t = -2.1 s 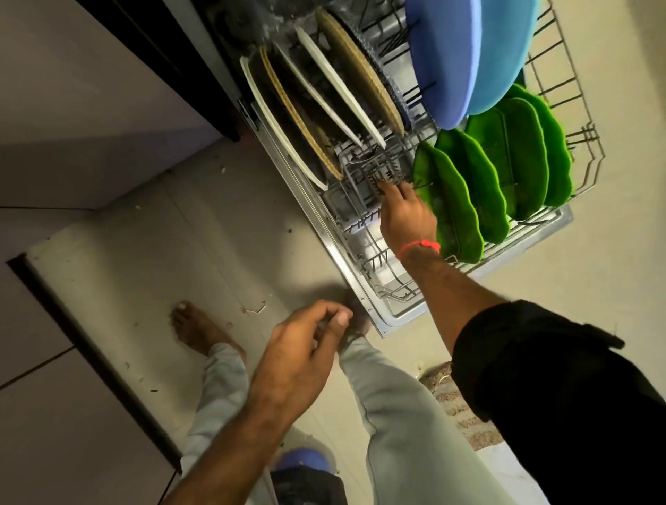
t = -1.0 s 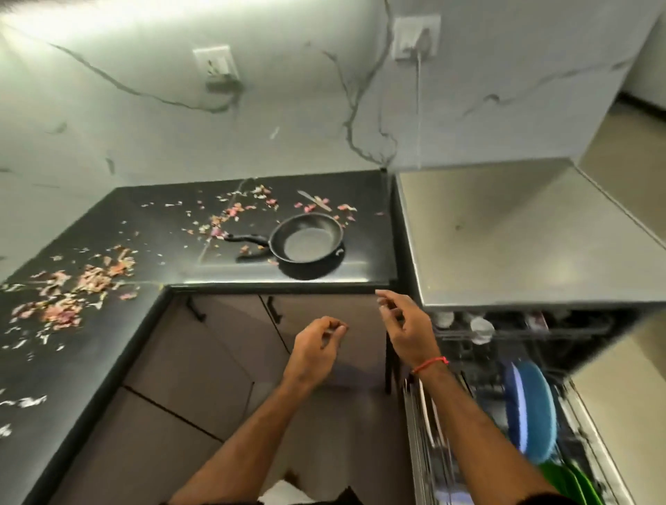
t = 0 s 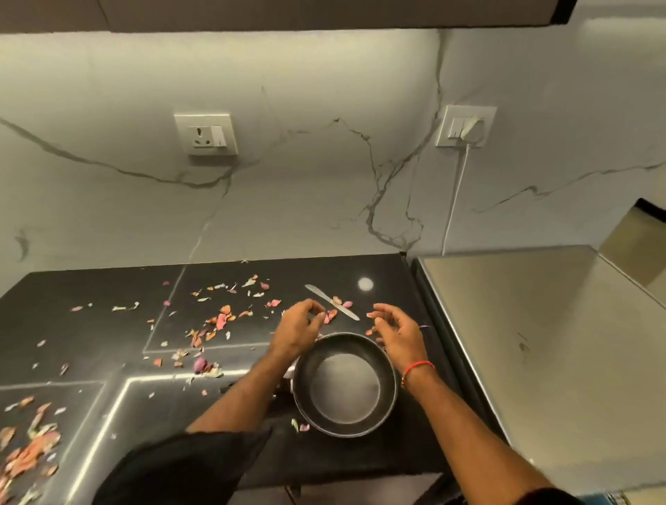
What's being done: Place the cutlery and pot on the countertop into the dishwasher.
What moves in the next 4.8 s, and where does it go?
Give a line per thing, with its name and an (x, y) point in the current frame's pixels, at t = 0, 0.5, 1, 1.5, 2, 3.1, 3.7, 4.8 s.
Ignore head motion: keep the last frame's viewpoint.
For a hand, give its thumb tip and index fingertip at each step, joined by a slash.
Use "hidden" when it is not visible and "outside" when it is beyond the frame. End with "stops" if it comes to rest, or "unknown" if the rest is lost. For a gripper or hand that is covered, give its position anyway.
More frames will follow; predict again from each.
silver table knife: (332, 302) (336, 305) (336, 309) (320, 280) (463, 328) outside outside hidden
left hand: (324, 315)/(325, 314) (314, 295)/(319, 285) (309, 303)/(323, 288) (299, 287)/(301, 290) (423, 359)/(436, 350) outside outside outside
right hand: (377, 322)/(372, 309) (363, 300)/(359, 289) (373, 302)/(372, 292) (377, 304)/(375, 293) (450, 320)/(438, 321) outside outside outside

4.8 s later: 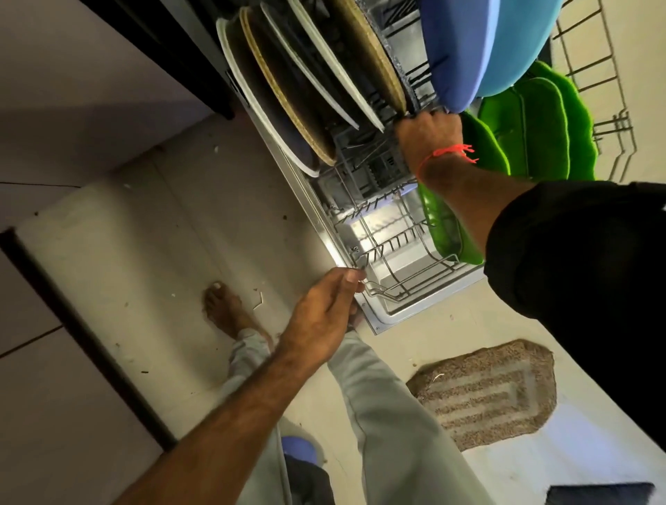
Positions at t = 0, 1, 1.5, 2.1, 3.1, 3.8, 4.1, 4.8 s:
left hand: (350, 271)/(365, 275) (349, 275)/(365, 279) (352, 281)/(367, 287) (339, 244)/(352, 246) unknown
right hand: (409, 133)/(413, 129) (406, 147)/(403, 132) (410, 163)/(393, 125) (402, 210)/(398, 185) unknown

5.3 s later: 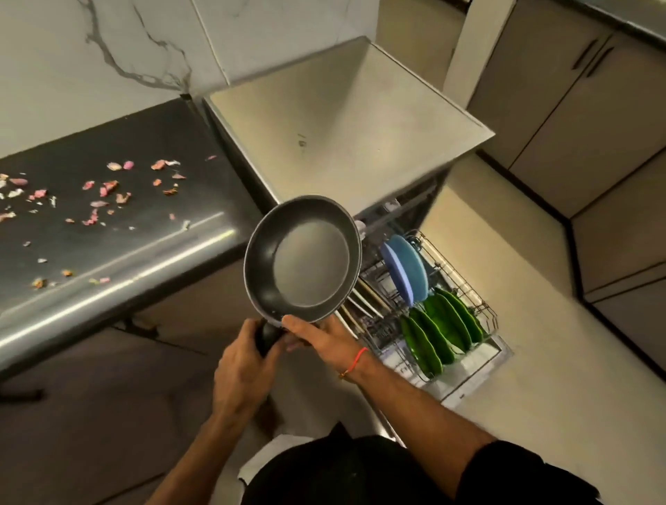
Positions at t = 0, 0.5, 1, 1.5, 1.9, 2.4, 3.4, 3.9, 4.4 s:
small black frying pan: (303, 260) (402, 367) (392, 365) (382, 371) (394, 353) stops
left hand: (289, 338)/(273, 331) (384, 378)/(358, 345) (373, 369)/(368, 376) (366, 376)/(360, 381) (387, 361)/(383, 364) (380, 372)/(366, 374) (393, 385)/(388, 380) (397, 388)/(396, 385) (404, 396)/(408, 404)
right hand: (286, 323)/(283, 317) (443, 376)/(435, 361) (393, 339)/(391, 329) (380, 341)/(377, 336) (397, 327)/(389, 323) (418, 367)/(410, 361) (427, 376)/(419, 368) (425, 375)/(417, 364) (458, 369)/(457, 358)

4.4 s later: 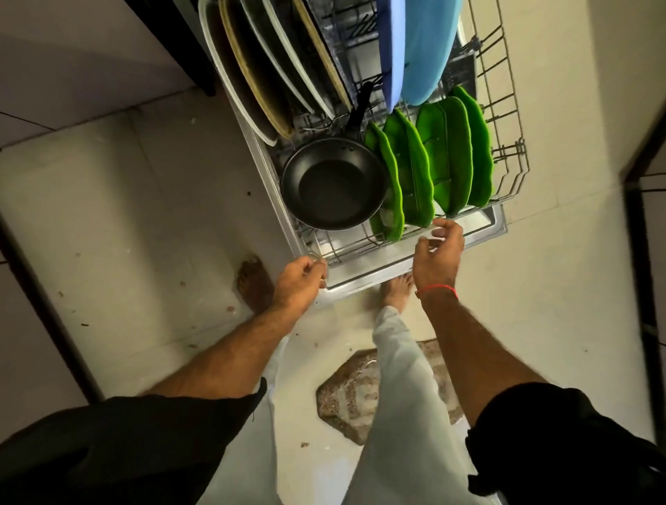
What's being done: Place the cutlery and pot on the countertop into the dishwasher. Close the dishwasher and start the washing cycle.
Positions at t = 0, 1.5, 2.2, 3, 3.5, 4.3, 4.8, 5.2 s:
lower wire dishwasher rack: (373, 109) (356, 5) outside outside outside outside stops
steel dishwasher door: (377, 182) (377, 182) (377, 182) (377, 182) (377, 182) (377, 182) (377, 182) (378, 155)
left hand: (322, 261)/(323, 274) (333, 174)/(342, 166) (293, 65)/(297, 54) outside outside (328, 169)/(329, 164) (365, 289)/(364, 277) (376, 293)/(378, 281)
right hand: (427, 241)/(435, 224) (468, 69)/(455, 83) outside outside outside (417, 122)/(406, 127) (448, 250)/(441, 249) (439, 242)/(413, 254)

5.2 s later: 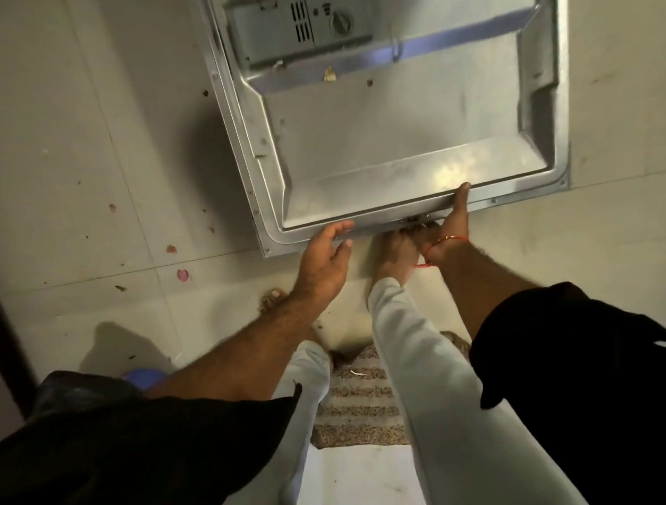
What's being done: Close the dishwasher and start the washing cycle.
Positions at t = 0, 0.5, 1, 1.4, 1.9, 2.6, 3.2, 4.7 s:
steel dishwasher door: (395, 73) (398, 23) outside hidden hidden hidden hidden hidden
left hand: (347, 242)/(352, 223) (368, 269)/(377, 233) unknown
right hand: (459, 180)/(419, 202) (527, 150)/(468, 193) unknown

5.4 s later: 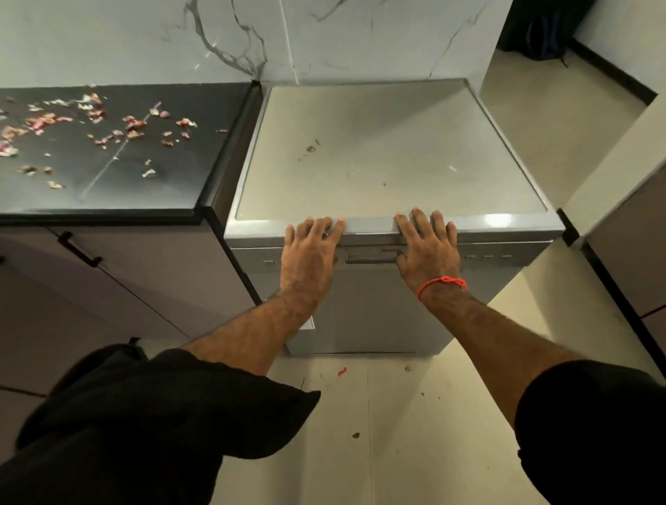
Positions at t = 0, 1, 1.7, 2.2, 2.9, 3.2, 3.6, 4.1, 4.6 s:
left hand: (331, 260)/(338, 216) (294, 246)/(337, 221) (295, 132)/(304, 123) (260, 25)/outside outside outside outside (238, 38)/outside (258, 151)/(240, 76)
right hand: (404, 254)/(404, 215) (417, 233)/(400, 221) (376, 122)/(367, 128) (327, 21)/(318, 15) outside outside outside outside (307, 86)/(298, 64)

